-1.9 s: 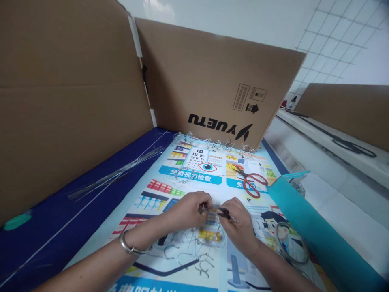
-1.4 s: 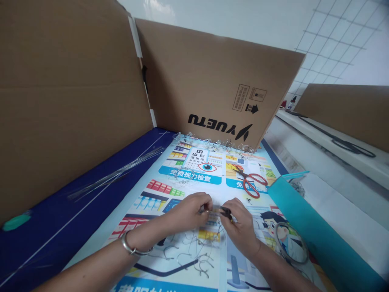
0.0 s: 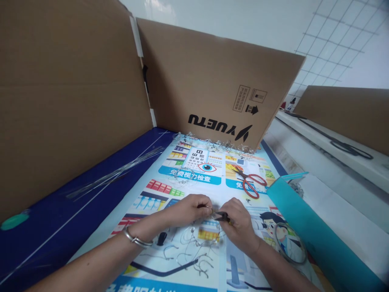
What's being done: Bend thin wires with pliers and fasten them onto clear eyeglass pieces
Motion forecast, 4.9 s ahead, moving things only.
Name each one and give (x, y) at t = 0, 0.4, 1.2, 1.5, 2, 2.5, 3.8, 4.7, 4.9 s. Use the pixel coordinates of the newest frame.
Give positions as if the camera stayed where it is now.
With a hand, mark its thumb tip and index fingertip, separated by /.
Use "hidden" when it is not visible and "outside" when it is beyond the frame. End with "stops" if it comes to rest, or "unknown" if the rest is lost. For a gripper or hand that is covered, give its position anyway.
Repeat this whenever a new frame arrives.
left hand: (210, 211)/(210, 216) (213, 211)/(212, 216) (201, 226)/(206, 222) (201, 222)/(202, 222) (212, 208)/(208, 210) (214, 205)/(209, 210) stops

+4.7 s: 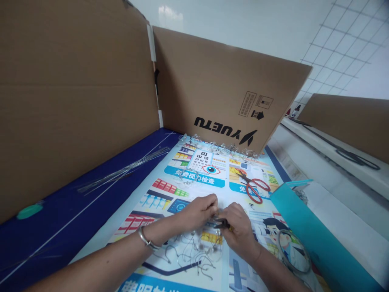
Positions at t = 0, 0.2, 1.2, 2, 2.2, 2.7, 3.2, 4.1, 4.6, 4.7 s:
wire frame with clear pieces: (206, 239) (207, 239) (211, 237) (211, 239) stops
right hand: (225, 224)/(219, 222) (225, 222)/(220, 221) (228, 221)/(225, 214) (234, 227)/(231, 226) stops

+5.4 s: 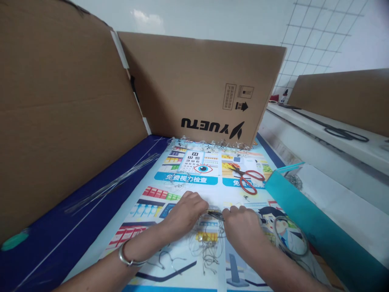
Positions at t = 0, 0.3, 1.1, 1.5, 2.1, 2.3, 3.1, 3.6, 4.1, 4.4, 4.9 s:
right hand: (232, 221)/(228, 221) (231, 219)/(227, 219) (229, 216)/(226, 215) (230, 216)/(226, 215) (229, 213)/(225, 210) (229, 214)/(226, 212) (232, 218)/(229, 217) (230, 216)/(227, 216) (228, 218)/(225, 217) stops

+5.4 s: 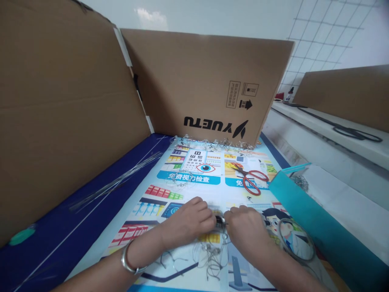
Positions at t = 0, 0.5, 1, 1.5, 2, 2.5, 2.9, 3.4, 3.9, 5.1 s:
wire frame with clear pieces: (211, 249) (210, 245) (210, 241) stops
left hand: (211, 223)/(210, 224) (208, 214)/(209, 219) (209, 211)/(208, 215) (208, 211)/(208, 217) (206, 211)/(209, 217) (207, 213)/(209, 219) stops

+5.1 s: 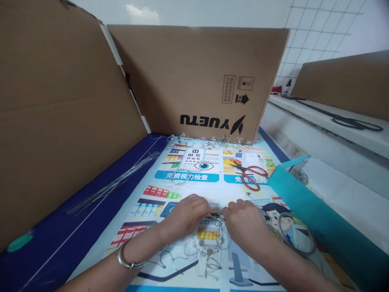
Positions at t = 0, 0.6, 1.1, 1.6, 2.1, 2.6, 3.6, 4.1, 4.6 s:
small metal pliers: (219, 216) (217, 216) (217, 216) (218, 217) (217, 218) (218, 219) (218, 219) (216, 220) (215, 222)
wire frame with clear pieces: (209, 239) (209, 242) (209, 242) (209, 244) (211, 246) (211, 246) (206, 244) (206, 245) (204, 248)
left hand: (205, 213)/(208, 218) (206, 213)/(209, 218) (205, 211)/(207, 217) (202, 215)/(204, 222) (207, 227)/(206, 232) (207, 231)/(205, 234) (201, 212)/(204, 218) stops

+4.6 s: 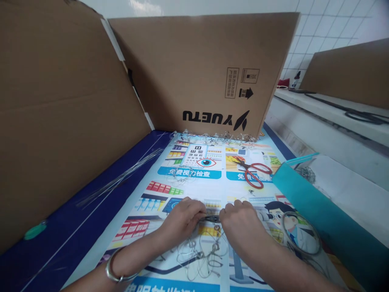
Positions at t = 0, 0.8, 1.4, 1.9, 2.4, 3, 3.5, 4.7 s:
small metal pliers: (216, 219) (215, 219) (217, 219) (223, 216) (218, 218) (216, 219) (217, 220) (228, 193)
left hand: (202, 211)/(204, 217) (201, 215)/(205, 221) (203, 222)/(203, 229) (197, 227)/(203, 229) (197, 228)/(203, 230) (200, 212)/(202, 218) (201, 213)/(202, 218) (195, 210)/(200, 213)
right hand: (232, 220)/(229, 222) (231, 220)/(228, 223) (232, 221)/(228, 224) (240, 218)/(236, 220) (233, 221)/(230, 220) (231, 223)/(229, 222) (231, 218)/(228, 219) (226, 199)/(226, 207)

